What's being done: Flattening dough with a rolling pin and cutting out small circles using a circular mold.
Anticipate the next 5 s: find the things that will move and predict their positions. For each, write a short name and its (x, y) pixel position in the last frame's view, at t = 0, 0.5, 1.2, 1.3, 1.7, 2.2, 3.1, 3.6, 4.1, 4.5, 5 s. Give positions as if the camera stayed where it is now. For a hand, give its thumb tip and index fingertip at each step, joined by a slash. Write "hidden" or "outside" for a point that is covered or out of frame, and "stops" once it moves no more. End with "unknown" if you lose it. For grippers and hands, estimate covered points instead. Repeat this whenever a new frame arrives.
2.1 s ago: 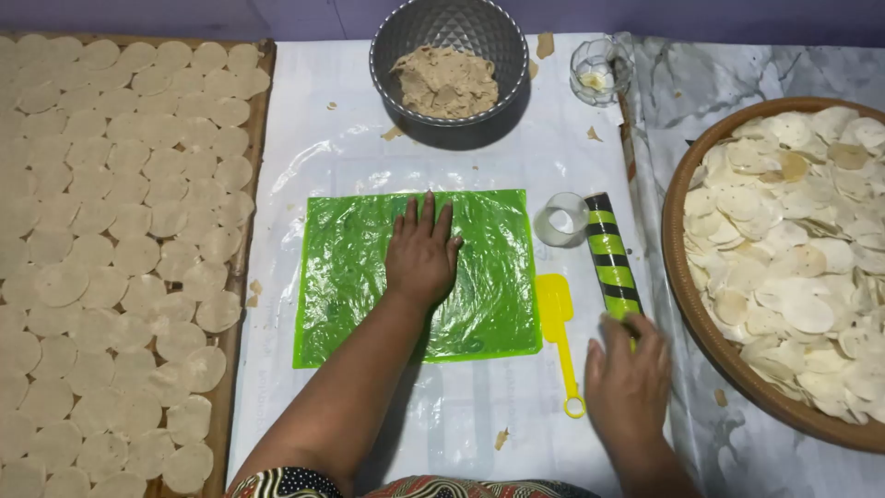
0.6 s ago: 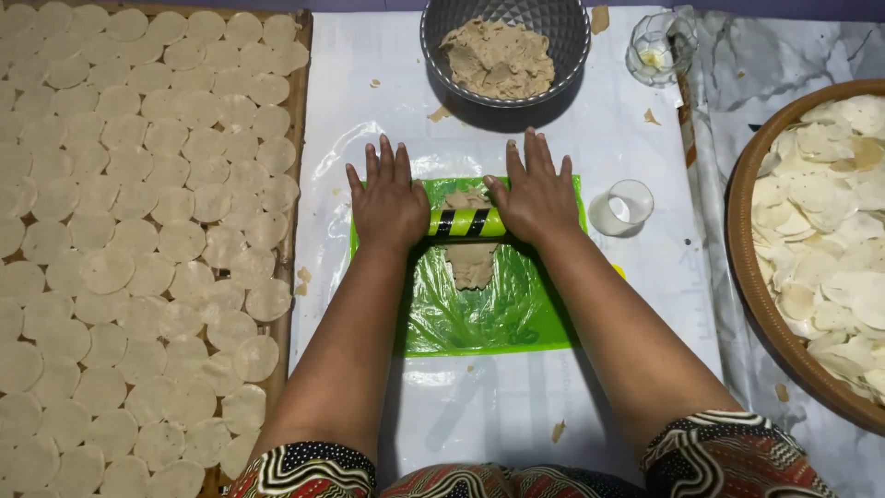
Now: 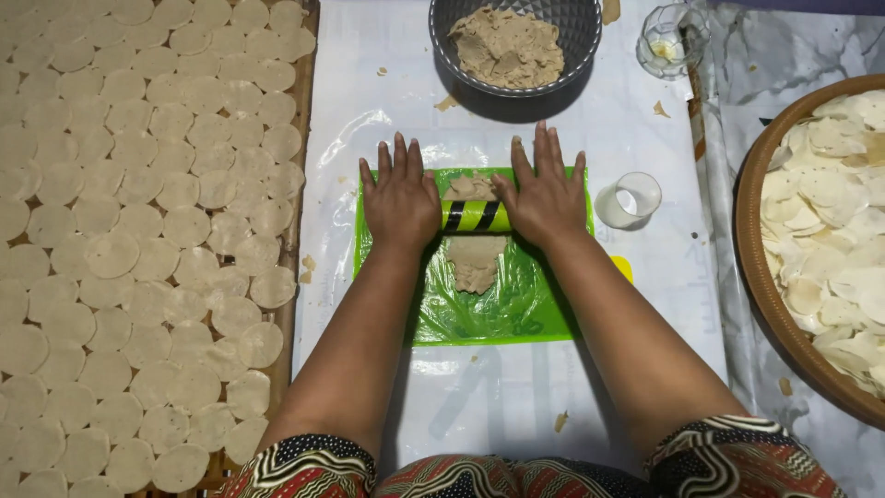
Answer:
green and black striped rolling pin: (474, 216) (497, 223) (474, 241) (470, 237) (463, 225) (461, 214) (465, 239) (472, 279) (476, 326) (480, 350) (467, 267)
flattened sheet of beige dough: (474, 242) (476, 249) (467, 214) (468, 210) (464, 207) (462, 230) (461, 205) (465, 240) (474, 250) (468, 263) (466, 278)
left hand: (430, 171)/(414, 145) (475, 314)/(470, 268) (424, 217)/(416, 175) (428, 212)/(418, 180) (413, 190)/(397, 157) (410, 173)/(396, 140) (415, 213)/(408, 181) (428, 230)/(403, 191) (442, 335)/(427, 298) (419, 368)/(424, 334) (426, 226)/(411, 192)
right hand: (494, 174)/(517, 146) (530, 267)/(541, 220) (513, 266)/(505, 225) (494, 256)/(506, 211) (488, 187)/(516, 156) (482, 175)/(514, 148) (497, 212)/(514, 181) (497, 216)/(512, 190) (508, 327)/(525, 277) (539, 366)/(523, 333) (488, 218)/(502, 185)

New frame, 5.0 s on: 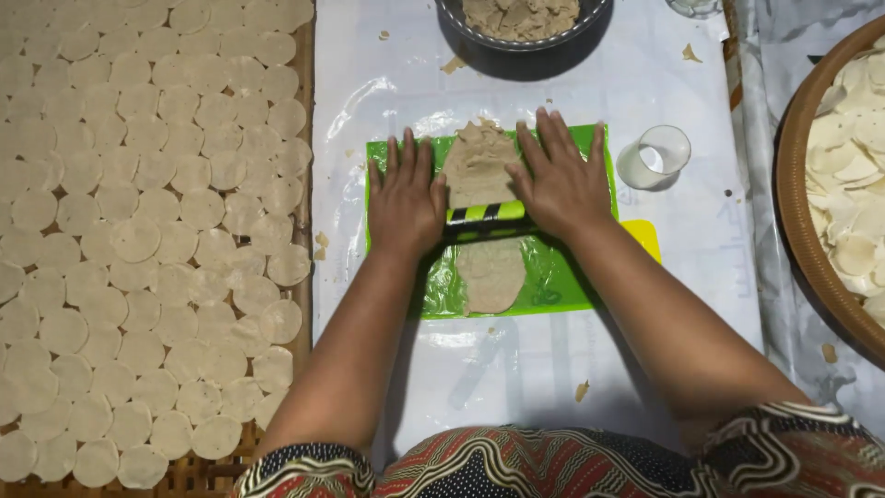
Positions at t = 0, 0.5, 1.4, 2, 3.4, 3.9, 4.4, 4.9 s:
green and black striped rolling pin: (487, 217) (488, 257) (484, 212) (480, 173) (477, 212) (488, 223) (489, 271) (499, 268)
flattened sheet of beige dough: (485, 228) (479, 222) (484, 249) (486, 227) (483, 233) (489, 243) (487, 225) (494, 233)
left hand: (442, 176)/(426, 142) (479, 288)/(456, 240) (448, 231)/(443, 187) (429, 132)/(413, 89) (430, 186)/(423, 148) (446, 175)/(419, 135) (448, 282)/(431, 239) (443, 286)/(445, 251)
right hand: (507, 164)/(521, 129) (503, 172)/(518, 132) (525, 192)/(539, 191) (516, 111)/(545, 74) (512, 180)/(533, 149) (514, 157)/(528, 130) (523, 272)/(543, 225) (569, 279)/(553, 248)

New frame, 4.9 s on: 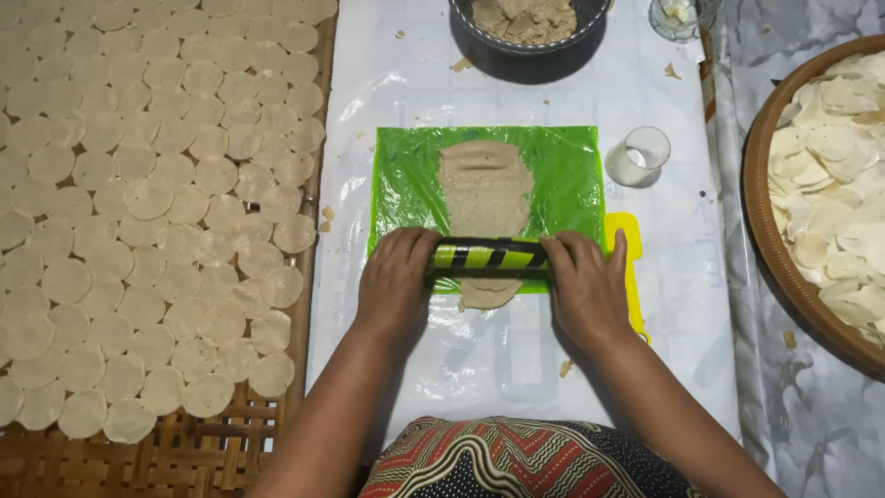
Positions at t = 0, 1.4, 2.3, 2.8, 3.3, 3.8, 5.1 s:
green and black striped rolling pin: (489, 255) (476, 162) (476, 125) (471, 140) (472, 139) (468, 162) (464, 115)
flattened sheet of beige dough: (487, 219) (487, 219) (483, 220) (482, 218) (483, 215) (475, 212) (480, 199)
left hand: (435, 268)/(439, 232) (542, 212)/(532, 198) (447, 85)/(421, 69) (434, 163)/(413, 77) (434, 110)/(412, 77) (428, 162)/(403, 122) (428, 78)/(400, 35)
right hand: (556, 268)/(541, 235) (549, 179)/(489, 159) (497, 80)/(522, 71) (519, 170)/(524, 127) (501, 98)/(525, 77) (497, 165)/(534, 129) (489, 88)/(524, 53)

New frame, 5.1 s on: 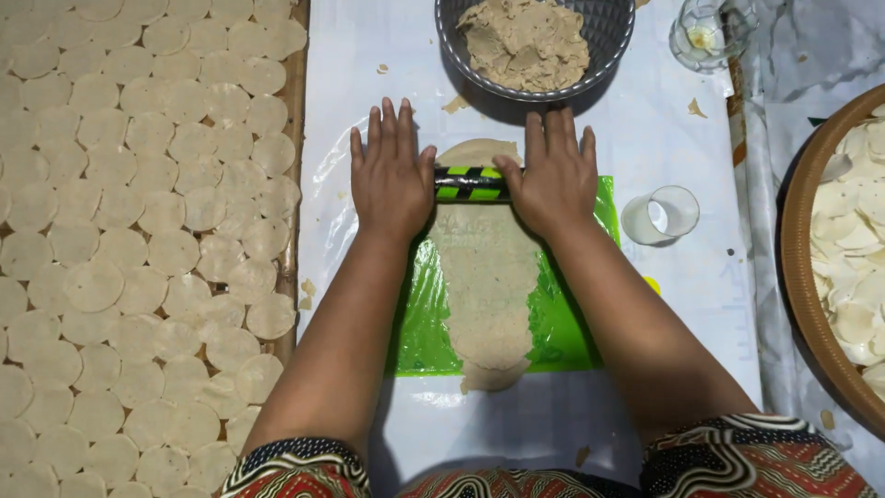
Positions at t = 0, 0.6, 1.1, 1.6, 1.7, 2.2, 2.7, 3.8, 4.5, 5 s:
green and black striped rolling pin: (472, 184) (480, 236) (482, 294) (489, 285) (489, 298) (491, 358) (514, 365) (373, 266) (377, 277) (381, 268)
yellow plastic spatula: (653, 285) (653, 285) (653, 285) (653, 285) (653, 285) (653, 285) (642, 328) (528, 362) (550, 209) (510, 166)
flattened sheet of beige dough: (488, 266) (489, 262) (484, 256) (485, 243) (485, 248) (490, 265) (503, 272) stops
left hand: (434, 146)/(404, 102) (426, 146)/(385, 102) (430, 274)/(412, 232) (445, 223)/(412, 184) (441, 247)/(411, 206) (447, 372)/(428, 328) (437, 403)/(418, 348) (379, 329)/(334, 312) (391, 346)/(348, 316) (392, 342)/(350, 311)
right hand: (497, 156)/(531, 117) (524, 152)/(546, 117) (510, 278)/(532, 237) (514, 216)/(531, 184) (514, 239)/(528, 210) (523, 362)/(539, 311) (630, 331)/(648, 306) (509, 356)/(506, 360) (542, 206)/(540, 209) (503, 162)/(493, 166)

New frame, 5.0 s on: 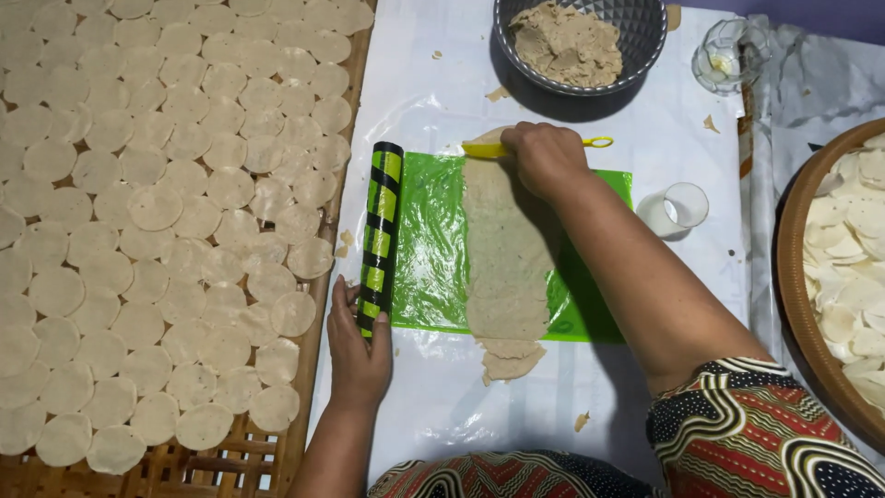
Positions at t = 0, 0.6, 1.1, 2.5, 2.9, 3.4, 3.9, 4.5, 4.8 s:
green and black striped rolling pin: (379, 239) (378, 244) (375, 242) (381, 244) (382, 244) (382, 243) (386, 236) (375, 232) (421, 239)
yellow plastic spatula: (526, 147) (579, 192) (620, 226) stops
rounded dough offcut: hidden (507, 147) (494, 140) (448, 297) stops
ragged dough offcut: (510, 360) (510, 360) (510, 360) (495, 356) (513, 345) (501, 347) (503, 349) (465, 233) (464, 254)
left hand: (382, 318)/(342, 281) (379, 319)/(339, 284) (376, 315)/(335, 284) (383, 320)/(345, 290) (384, 320)/(345, 288) (383, 321)/(346, 289) (401, 317)/(355, 270) (388, 301)/(347, 266) (396, 315)/(367, 260)
right hand: (516, 147)/(506, 151) (581, 173)/(581, 149) (514, 143)/(521, 129) (508, 362)/(512, 357) (524, 339)/(526, 328) (514, 354)/(510, 343) (518, 356)/(519, 342) (454, 247)/(475, 243) (496, 226)/(515, 212)

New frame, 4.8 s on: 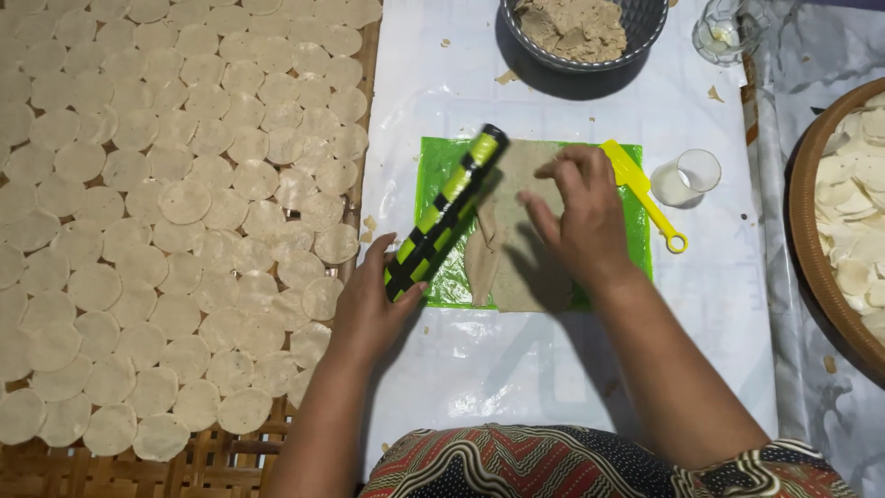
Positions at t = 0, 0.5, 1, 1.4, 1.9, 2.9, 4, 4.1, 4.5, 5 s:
green and black striped rolling pin: (444, 213) (483, 233) (469, 173) (459, 184) (459, 128) (461, 221) (472, 234) (470, 247) (471, 261) (469, 314)
flattened sheet of beige dough: (530, 230) (523, 217) (512, 217) (492, 239) (503, 229) (495, 239) (498, 208) (496, 216) (499, 218) (506, 234)
left hand: (424, 288)/(390, 237) (455, 245)/(447, 210) (432, 110)/(414, 81) (420, 172)/(402, 136) (396, 38)/(359, 6) (418, 167)/(402, 131) (429, 163)/(401, 125) (430, 183)/(405, 139) (440, 195)/(399, 156) (435, 288)/(417, 244)
right hand: (519, 194)/(539, 179) (507, 248)/(526, 204) (494, 122)/(508, 98) (477, 176)/(506, 142) (502, 67)/(515, 102) (489, 178)/(508, 155) (502, 153)/(518, 129) (501, 176)/(513, 152) (498, 190)/(513, 167) (489, 301)/(502, 258)

